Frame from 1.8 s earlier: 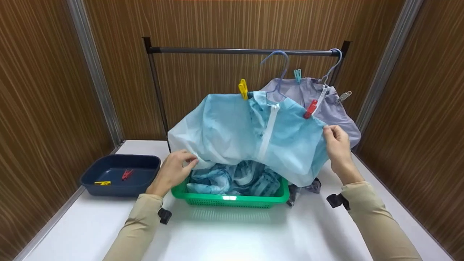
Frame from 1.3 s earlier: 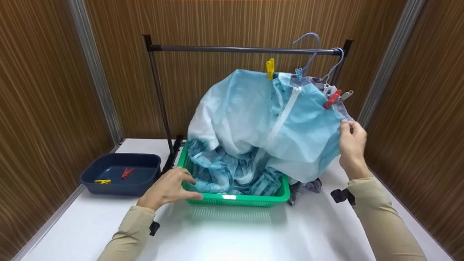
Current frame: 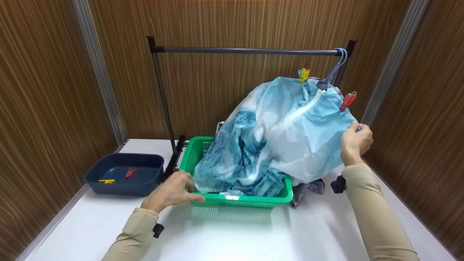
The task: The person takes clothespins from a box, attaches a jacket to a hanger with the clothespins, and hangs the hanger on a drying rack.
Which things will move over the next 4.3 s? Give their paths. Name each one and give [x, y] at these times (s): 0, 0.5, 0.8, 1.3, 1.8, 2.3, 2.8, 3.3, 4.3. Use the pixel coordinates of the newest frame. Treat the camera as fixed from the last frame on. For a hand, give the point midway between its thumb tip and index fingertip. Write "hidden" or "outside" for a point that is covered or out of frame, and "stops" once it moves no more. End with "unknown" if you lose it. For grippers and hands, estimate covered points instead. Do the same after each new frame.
light blue jacket pinned to a hanger: [281, 138] [278, 139] [280, 138] [282, 135] [283, 135] [283, 135] [283, 135] [284, 135] [297, 133]
left hand: [203, 198] [196, 207] [200, 201] [194, 171] [197, 177] [199, 190] [198, 198] stops
right hand: [360, 121] [358, 121] [357, 120] [329, 122] [279, 141] [231, 159] [235, 178] [238, 165] [259, 127]

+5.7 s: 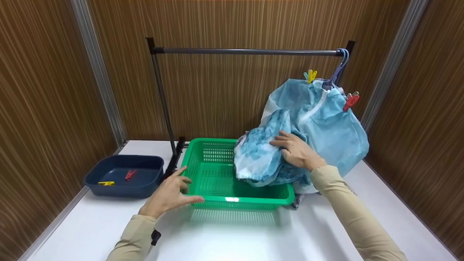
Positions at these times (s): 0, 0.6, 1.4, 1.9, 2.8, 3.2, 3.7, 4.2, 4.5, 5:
light blue jacket pinned to a hanger: [306, 136] [306, 135] [308, 136] [309, 135] [314, 133] [316, 134] stops
left hand: [200, 195] [200, 195] [200, 195] [200, 196] [200, 195] [206, 206] stops
right hand: [280, 143] [256, 157] [268, 154] [272, 149] [307, 144] [294, 146] [280, 152] [273, 161] [273, 167] [276, 155]

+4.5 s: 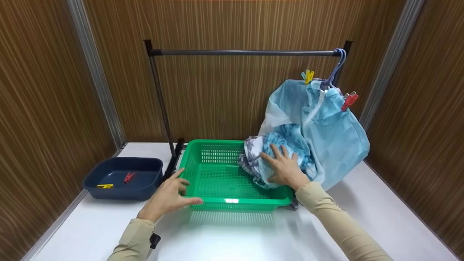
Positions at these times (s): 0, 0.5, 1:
right hand: [267, 164] [271, 152] [289, 140]

